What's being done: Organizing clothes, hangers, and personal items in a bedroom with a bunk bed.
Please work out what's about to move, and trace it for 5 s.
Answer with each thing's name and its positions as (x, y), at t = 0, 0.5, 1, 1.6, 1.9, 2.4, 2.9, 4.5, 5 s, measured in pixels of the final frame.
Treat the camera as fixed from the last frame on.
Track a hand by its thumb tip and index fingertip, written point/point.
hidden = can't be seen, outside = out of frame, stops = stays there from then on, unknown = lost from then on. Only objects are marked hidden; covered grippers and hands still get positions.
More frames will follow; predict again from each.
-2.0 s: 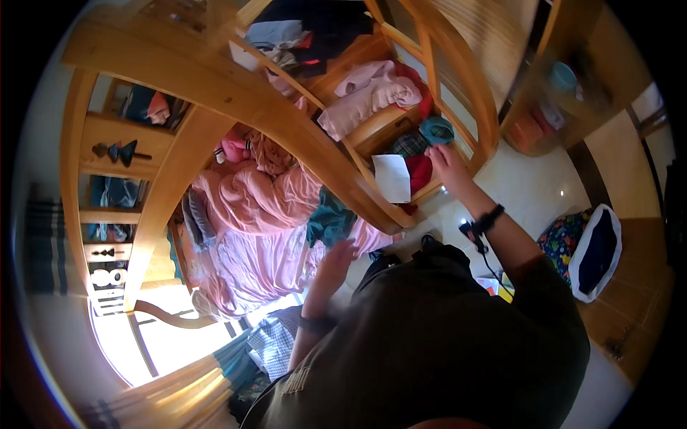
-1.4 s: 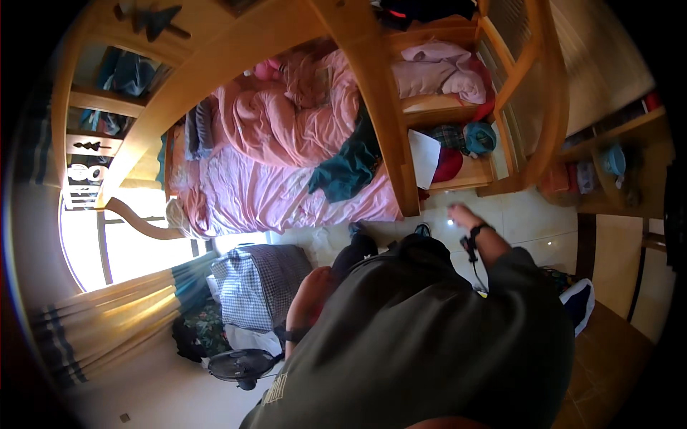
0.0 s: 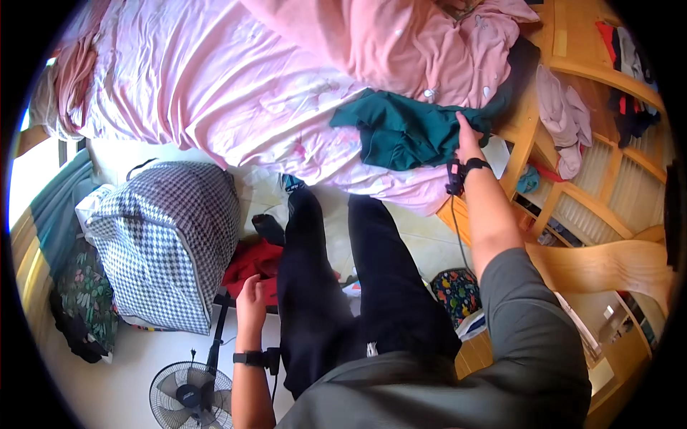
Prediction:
dark teal garment: (408, 131) (404, 166) (478, 155) (563, 164) (563, 164) (563, 164) (543, 151) (536, 48) (536, 48)
black garment: (522, 64) (522, 64) (522, 64) (522, 64) (522, 64) (517, 68) (469, 91) (482, 40) (482, 40)
salmon pink quilt: (397, 45) (397, 45) (409, 9) (340, 40) (326, 39) (180, 17) stops
left hand: (267, 272)/(267, 266) (411, 92)/(425, 68) (415, 51)/(422, 35) (211, 148)/(209, 130) (211, 129)/(213, 116) (398, 116)/(401, 106) (418, 35)/(417, 15) unknown
right hand: (471, 110)/(483, 126) (412, 193)/(412, 189) (481, 183)/(482, 179) (392, 89)/(394, 78) (394, 119)/(389, 117) (478, 79)/(489, 80) (435, 149)/(445, 141) outside unknown

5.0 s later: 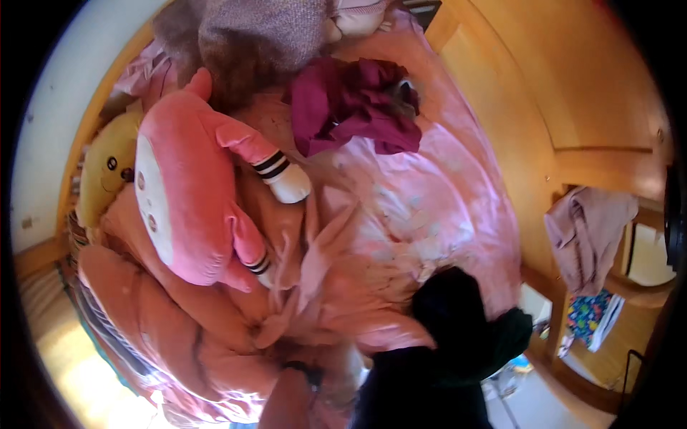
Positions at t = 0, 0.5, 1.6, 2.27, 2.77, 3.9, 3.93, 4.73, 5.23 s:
maroon garment: (354, 105) (354, 105) (463, 316) (418, 302) (462, 335) hidden hidden (474, 310) (474, 310)
big pink plush toy with white face: (191, 188) (191, 188) (191, 188) (191, 188) (191, 188) (191, 188) (182, 199) (377, 132) (398, 147)

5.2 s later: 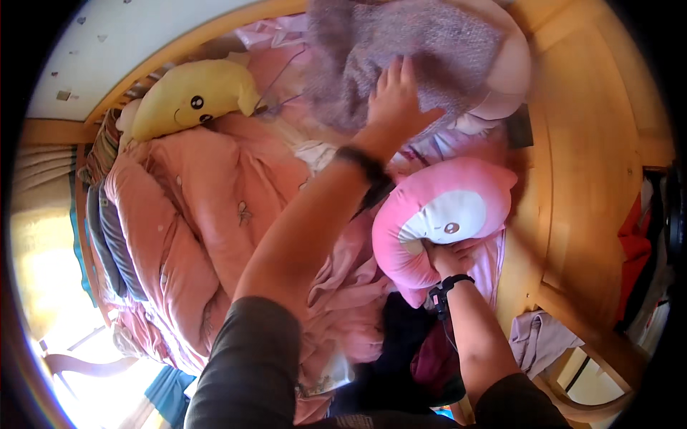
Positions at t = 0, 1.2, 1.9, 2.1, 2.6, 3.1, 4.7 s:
beige ribbed plush cushion: (507, 70) (286, 196) (296, 223) stops
bunch of purple hangers: (281, 80) (281, 80) (417, 131) (410, 127) (360, 83) (271, 107) (356, 256)
left hand: (437, 103)/(406, 61) (333, 196)/(333, 182) (395, 149)/(397, 140) (405, 131)/(408, 125) (332, 45)/(328, 41) (255, 97)/(256, 92) (352, 288)/(354, 273)
right hand: (423, 235)/(468, 228) (439, 237)/(451, 234) stops

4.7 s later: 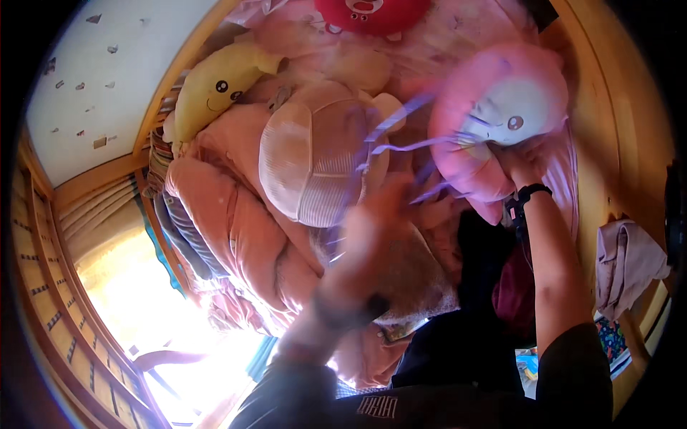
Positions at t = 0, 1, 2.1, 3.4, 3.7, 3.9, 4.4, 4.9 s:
bunch of purple hangers: (392, 161) (356, 234) (456, 205) (462, 236) (483, 296) (494, 315) (515, 402) outside
left hand: (400, 199)/(400, 184) (316, 304)/(305, 285) (448, 264)/(457, 251) (295, 86)/(293, 85) (230, 96)/(225, 95) (290, 220)/(280, 214) (512, 377)/(512, 373) (513, 426)/(514, 422)
right hand: (499, 139)/(533, 134) (486, 231)/(494, 223) (475, 209)/(478, 196) (501, 262)/(500, 253) (519, 318)/(519, 311) (496, 347)/(501, 335) (499, 420)/(503, 414) outside

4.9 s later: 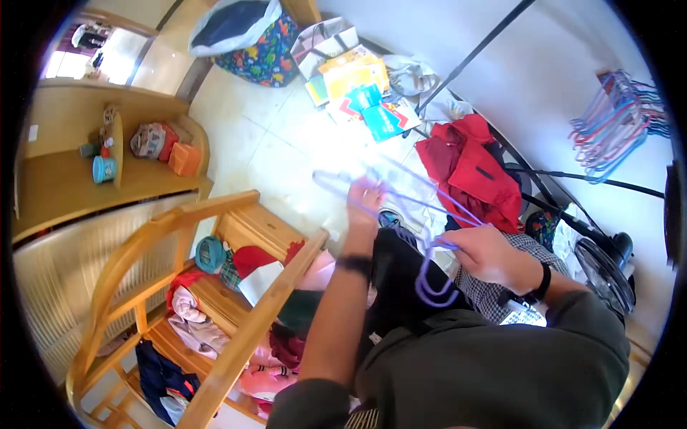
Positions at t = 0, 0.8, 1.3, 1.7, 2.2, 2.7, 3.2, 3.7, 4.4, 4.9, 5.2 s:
bunch of purple hangers: (413, 214) (245, 265) (171, 126) outside (576, 83) (574, 64) (574, 64) (574, 64) hidden hidden hidden
left hand: (381, 185)/(381, 181) (249, 290)/(255, 279) (154, 191)/(170, 205) outside/(527, 21) (590, 75)/(591, 94) (520, 65)/(529, 59) (443, 28)/(440, 33) (443, 196)/(434, 188) (486, 310)/(485, 306) (509, 281)/(509, 276) (505, 299)/(503, 293)
right hand: (458, 246)/(443, 237) (240, 283)/(260, 261) (202, 86)/(214, 64) (562, 50)/(584, 47) (435, 285)/(438, 281) (315, 304)/(313, 297) (332, 292)/(327, 286) (327, 325)/(328, 319) (316, 286)/(318, 273) (332, 292)/(331, 285) (340, 294)/(327, 302)

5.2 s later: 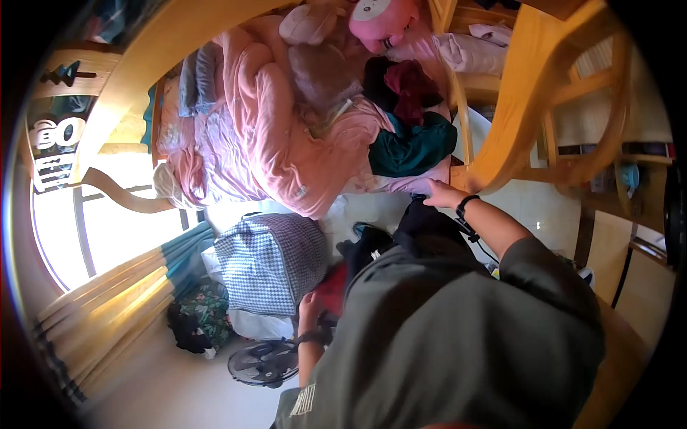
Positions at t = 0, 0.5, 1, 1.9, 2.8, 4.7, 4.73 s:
dark teal garment: (412, 147) (412, 147) (395, 152) (506, 24) (510, 95) stops
black garment: (377, 80) (377, 80) (390, 91) (444, 59) (450, 52) (493, 40) (491, 37)
maroon garment: (412, 90) (412, 90) (426, 115) (547, 49) (517, 82) hidden hidden
left hand: (313, 291)/(317, 291) (385, 335)/(381, 332) (381, 323)/(383, 322) (371, 314)/(375, 312) (388, 326)/(391, 320) (367, 308)/(370, 306) (366, 309)/(369, 307)
right hand: (425, 197)/(424, 174) (399, 126)/(394, 91) (410, 133)/(403, 114) (497, 19)/(511, 18) (441, 78)/(440, 75) (503, 38)/(507, 38) (498, 35)/(502, 36)

